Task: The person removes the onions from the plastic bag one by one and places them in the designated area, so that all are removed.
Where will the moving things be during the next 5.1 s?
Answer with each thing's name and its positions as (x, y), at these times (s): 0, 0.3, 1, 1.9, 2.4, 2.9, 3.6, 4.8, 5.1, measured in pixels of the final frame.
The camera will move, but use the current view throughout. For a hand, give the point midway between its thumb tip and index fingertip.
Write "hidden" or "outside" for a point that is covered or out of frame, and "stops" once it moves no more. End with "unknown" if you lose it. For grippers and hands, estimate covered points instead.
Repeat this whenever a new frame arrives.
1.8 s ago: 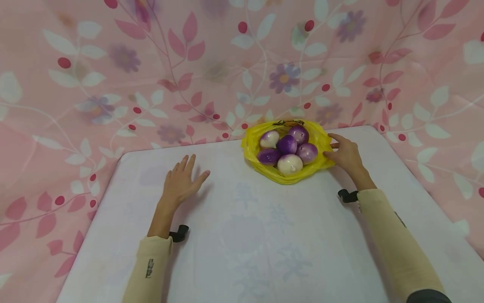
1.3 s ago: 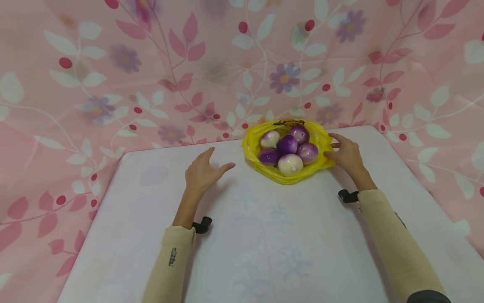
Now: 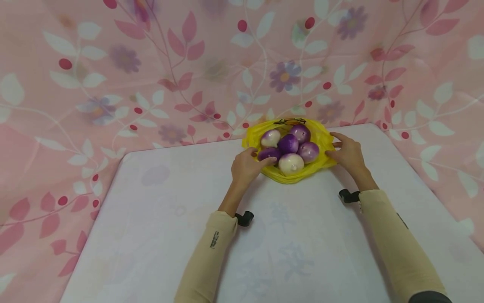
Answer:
dark purple onion: (270, 155) (269, 155) (269, 155) (266, 155) (251, 152) (230, 152) (201, 156) (184, 163) (185, 163)
left hand: (265, 156) (266, 159) (268, 161) (265, 159) (249, 154) (226, 153) (198, 156) (180, 164) (180, 163)

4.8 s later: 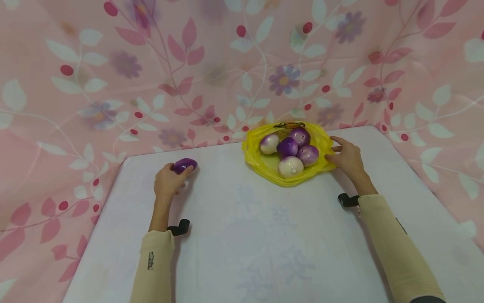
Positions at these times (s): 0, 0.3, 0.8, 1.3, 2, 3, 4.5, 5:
left hand: (180, 167) (180, 167) (178, 161) (190, 155) (229, 158) (268, 162) (290, 166) (287, 166)

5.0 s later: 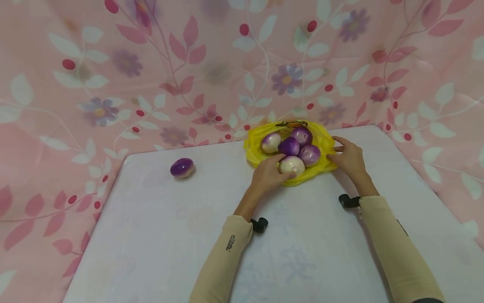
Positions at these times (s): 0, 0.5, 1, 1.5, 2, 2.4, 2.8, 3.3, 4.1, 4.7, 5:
white-topped onion: (292, 167) (282, 165) (262, 161) (242, 155) (224, 153) (212, 150) (195, 145) (178, 145) (158, 155) (155, 162) (157, 166)
left hand: (289, 165) (279, 162) (259, 157) (239, 152) (220, 149) (208, 146) (191, 141) (173, 141) (152, 152) (148, 158) (149, 162)

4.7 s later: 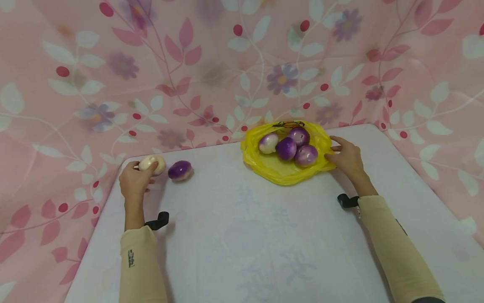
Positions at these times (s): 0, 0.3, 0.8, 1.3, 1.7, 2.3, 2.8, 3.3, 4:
left hand: (146, 161) (147, 165) (151, 168) (146, 165) (146, 160) (164, 151) (186, 148) (210, 147) (238, 145)

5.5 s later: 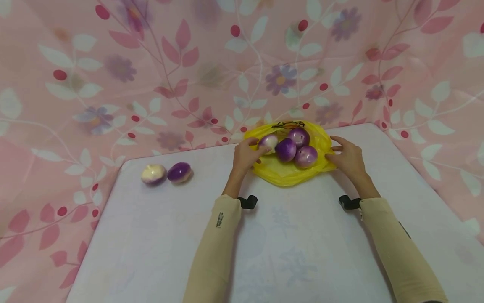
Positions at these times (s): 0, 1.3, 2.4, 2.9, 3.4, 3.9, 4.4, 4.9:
white and purple onion: (268, 144) (269, 144) (243, 141) (219, 139) (194, 142) (170, 143) (148, 147) (126, 157)
left hand: (263, 144) (266, 144) (239, 141) (214, 138) (188, 140) (161, 142) (138, 146) (116, 157)

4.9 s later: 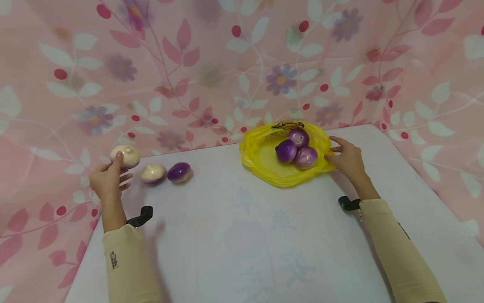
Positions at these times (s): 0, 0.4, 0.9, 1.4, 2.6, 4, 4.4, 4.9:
white and purple onion: (126, 157) (120, 168) (128, 177) (130, 180) stops
left hand: (116, 156) (110, 169) (115, 178) (117, 182) (111, 167) (134, 149) (141, 145) (166, 142)

